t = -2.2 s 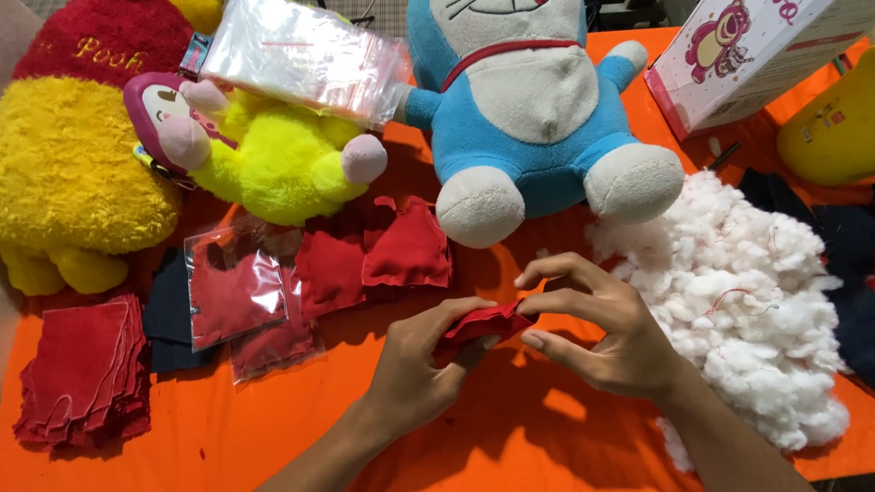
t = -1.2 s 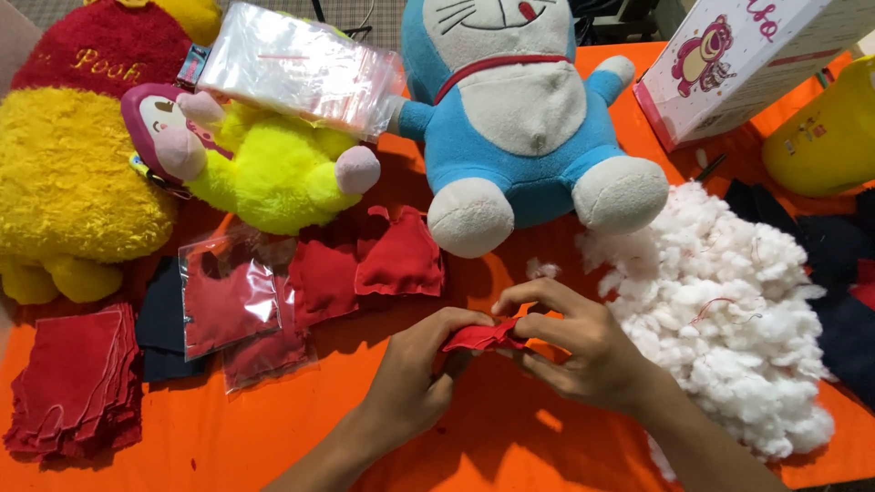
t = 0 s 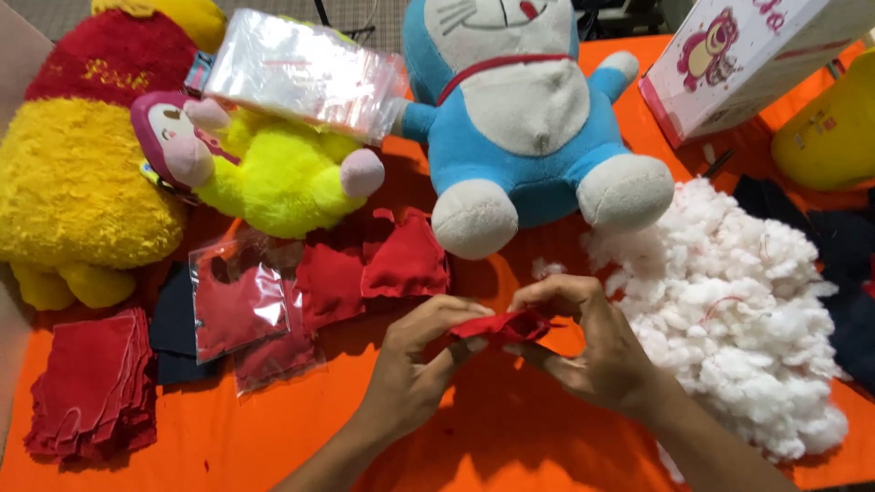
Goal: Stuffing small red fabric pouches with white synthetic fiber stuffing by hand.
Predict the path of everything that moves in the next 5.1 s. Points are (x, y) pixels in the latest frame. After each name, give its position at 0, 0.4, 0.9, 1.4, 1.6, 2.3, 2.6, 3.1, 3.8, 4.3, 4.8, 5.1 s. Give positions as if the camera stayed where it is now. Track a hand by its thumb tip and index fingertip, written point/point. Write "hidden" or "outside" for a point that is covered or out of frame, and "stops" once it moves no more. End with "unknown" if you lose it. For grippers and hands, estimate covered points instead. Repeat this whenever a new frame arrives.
red fabric pouch: (500, 327) (504, 333) (504, 337) (496, 331) (491, 336) (482, 339) (478, 342) (474, 343) (475, 347) (477, 362) (472, 350) (473, 341)
small white stuffing tuft: (545, 269) (545, 269) (545, 269) (545, 269) (545, 269) (523, 277) (525, 286) (517, 321) (504, 332) (503, 346) (490, 333) (493, 321)
left hand: (482, 337)/(495, 325) (484, 348)/(496, 334) (487, 343)/(494, 326) (476, 330)/(491, 315) (477, 329)/(482, 313) (457, 313)/(466, 316) (493, 347)/(471, 306) (498, 357)/(479, 322) (505, 361)/(493, 331) (494, 366)/(492, 350) (483, 345)/(478, 332) (493, 346)/(483, 318)
right hand: (512, 352)/(535, 291) (518, 347)/(511, 332) (513, 342)/(505, 330) (515, 335)/(504, 313) (524, 312)/(514, 296) (534, 295)/(533, 284) (532, 306)/(522, 285) (524, 333)/(520, 313) (524, 347)/(507, 339) (529, 349)/(502, 350) (585, 310)/(540, 284) (530, 338)/(505, 324)

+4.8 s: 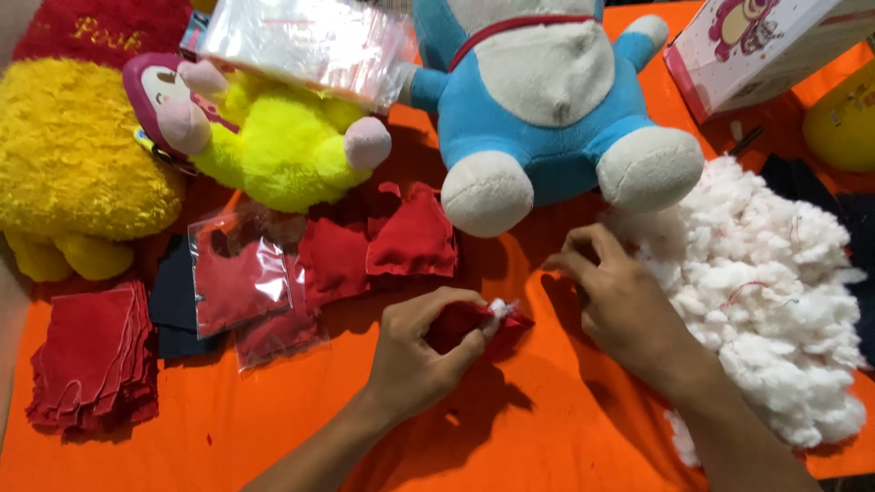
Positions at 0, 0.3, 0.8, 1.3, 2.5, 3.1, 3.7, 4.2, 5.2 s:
red fabric pouch: (479, 327) (480, 318) (489, 323) (491, 325) (488, 323) (490, 321) stops
small white stuffing tuft: (499, 310) (502, 298) (522, 298) hidden hidden hidden hidden hidden hidden
tiny white stuffing tuft: hidden hidden hidden hidden (554, 252) (554, 252) (554, 252) (554, 252) (541, 277)
left hand: (491, 322)/(485, 309) (501, 323)/(491, 295) (510, 338)/(504, 303) (504, 338)/(506, 301) (496, 334)/(507, 309) (493, 332)/(502, 302) stops
right hand: (596, 288)/(550, 261) (540, 316)/(515, 301) (527, 328)/(524, 312) (522, 340)/(507, 320) (515, 344)/(497, 329) (512, 342)/(498, 325) (517, 343)/(512, 326) (514, 331)/(521, 310) (545, 299)/(535, 271)

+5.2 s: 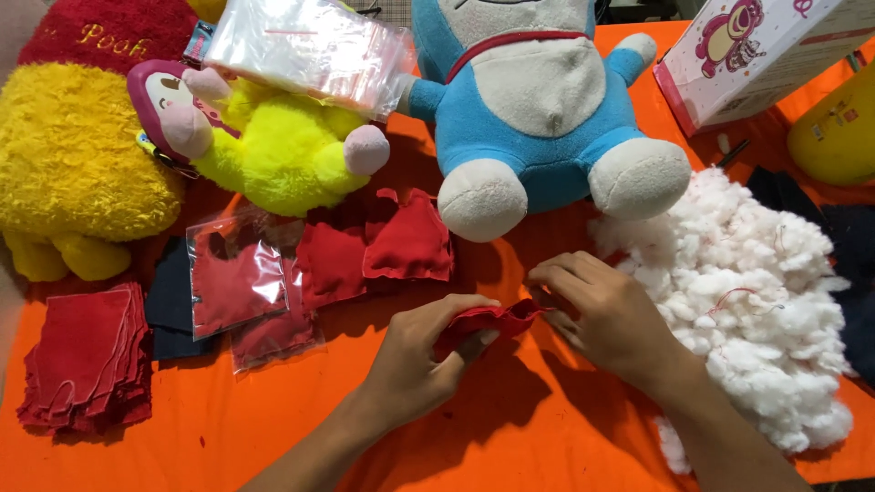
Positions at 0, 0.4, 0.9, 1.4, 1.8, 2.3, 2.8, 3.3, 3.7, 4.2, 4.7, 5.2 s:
red fabric pouch: (491, 323) (483, 315) (485, 327) (485, 324) (486, 324) (491, 317) (499, 315) (504, 316) (509, 318) (503, 322) stops
left hand: (492, 334)/(499, 307) (489, 326)/(493, 301) (486, 338)/(496, 305) (488, 334)/(496, 304) (503, 344)/(500, 302) (496, 330)/(498, 304) (493, 332)/(496, 305) (486, 319)/(495, 299) (489, 322)/(496, 320) (489, 324)/(493, 316) (495, 325)/(491, 329) (492, 325)/(491, 327)
right hand: (541, 307)/(531, 279) (543, 301)/(535, 286) (512, 344)/(515, 326) (517, 335)/(513, 316) (511, 344)/(515, 317) (521, 333)/(515, 271) (512, 335)/(512, 305) (595, 302)/(566, 257) (626, 288)/(595, 273) (617, 274)/(589, 263) (563, 281)/(546, 259) (593, 254)/(594, 247)

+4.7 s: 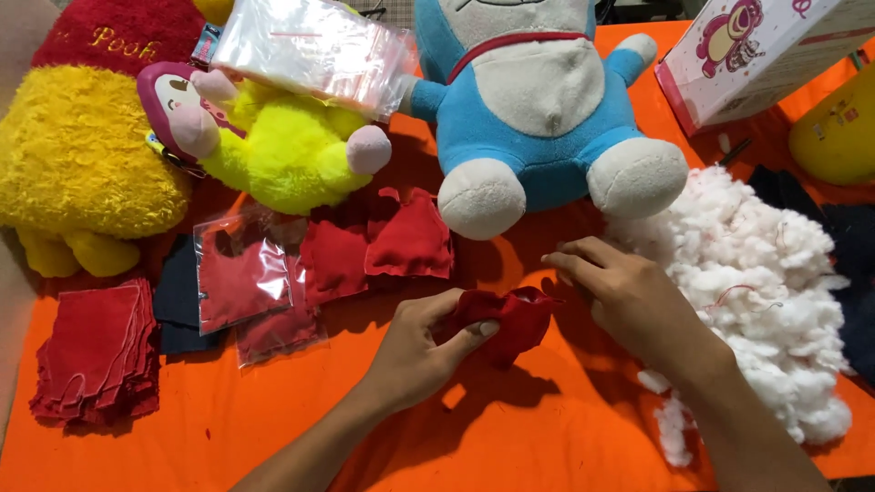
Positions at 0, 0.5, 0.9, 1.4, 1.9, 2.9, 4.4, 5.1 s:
white stuffing clump: hidden hidden hidden hidden (587, 237) (591, 240) (526, 293) (523, 295)
left hand: (494, 321)/(490, 325) (491, 321)/(490, 323) (494, 320)/(490, 326) (494, 320)/(489, 327) (493, 319)/(489, 323) (491, 319)/(490, 323) (485, 324)/(499, 297) (485, 329)/(501, 299)
right hand: (562, 278)/(545, 256) (592, 251)/(593, 245) (597, 267)/(584, 252) (588, 253)/(590, 250) (609, 268)/(590, 261) (602, 252)/(601, 239) (543, 303)/(523, 286) (545, 331)/(516, 309)

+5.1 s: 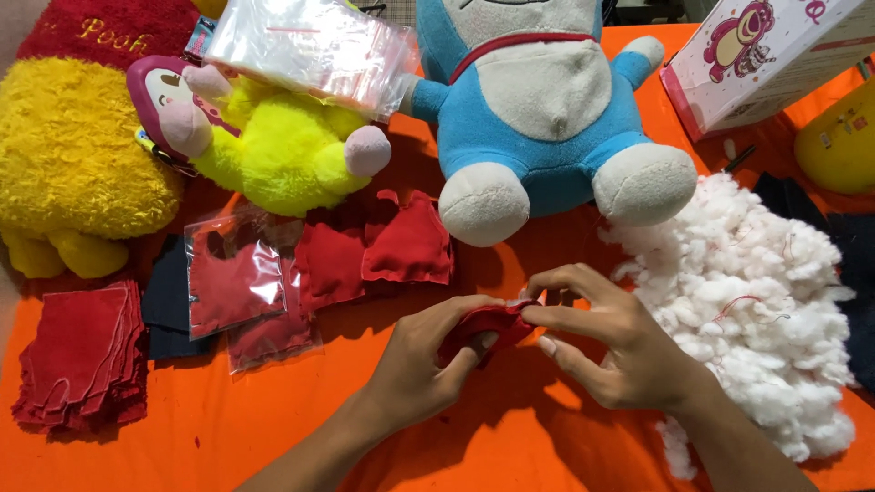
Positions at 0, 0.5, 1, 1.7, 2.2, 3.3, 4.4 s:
red fabric pouch: (488, 328) (485, 331) (484, 338) (483, 338) (463, 314) (469, 317) (488, 343)
white stuffing clump: (525, 302) (520, 304) (521, 310) (518, 313) (530, 337) (546, 284) (529, 321)
left hand: (485, 337)/(502, 306) (502, 348)/(506, 308) (509, 355)/(511, 317) (503, 349)/(508, 322) (475, 318)/(471, 296) (481, 322)/(473, 296) (512, 356)/(507, 324)
right hand: (546, 340)/(517, 316) (524, 340)/(525, 314) (522, 352)/(512, 328) (508, 376)/(503, 348) (522, 332)/(514, 312) (575, 307)/(539, 286) (551, 332)/(528, 321)

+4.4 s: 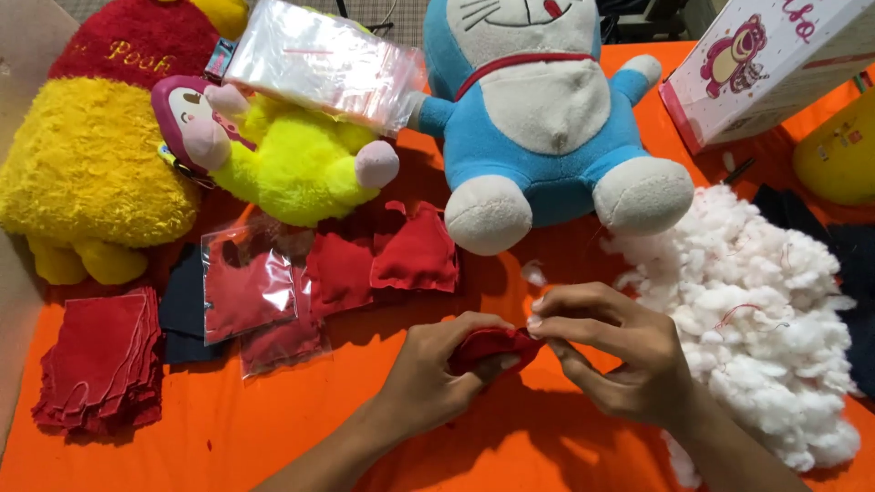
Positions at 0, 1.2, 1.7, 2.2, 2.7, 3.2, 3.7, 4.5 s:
red fabric pouch: (494, 348) (495, 354) (501, 352) (498, 349) (501, 349) (501, 338) (473, 312) (494, 339)
wispy white stuffing tuft: (533, 275) (533, 275) (533, 275) (533, 275) (533, 275) (533, 275) (535, 294) hidden
left hand: (517, 361)/(512, 330) (519, 370)/(519, 332) (512, 361)/(519, 332) (509, 359)/(520, 335) (512, 357)/(520, 328) (510, 353)/(510, 318) (475, 314)/(475, 286) (508, 352)/(503, 316)
right hand: (555, 337)/(532, 327) (530, 361)/(529, 341) (524, 372)/(510, 360) (521, 366)/(514, 343) (527, 365)/(531, 342) (562, 332)/(544, 316) (548, 313)/(539, 298) (539, 345)/(531, 324)

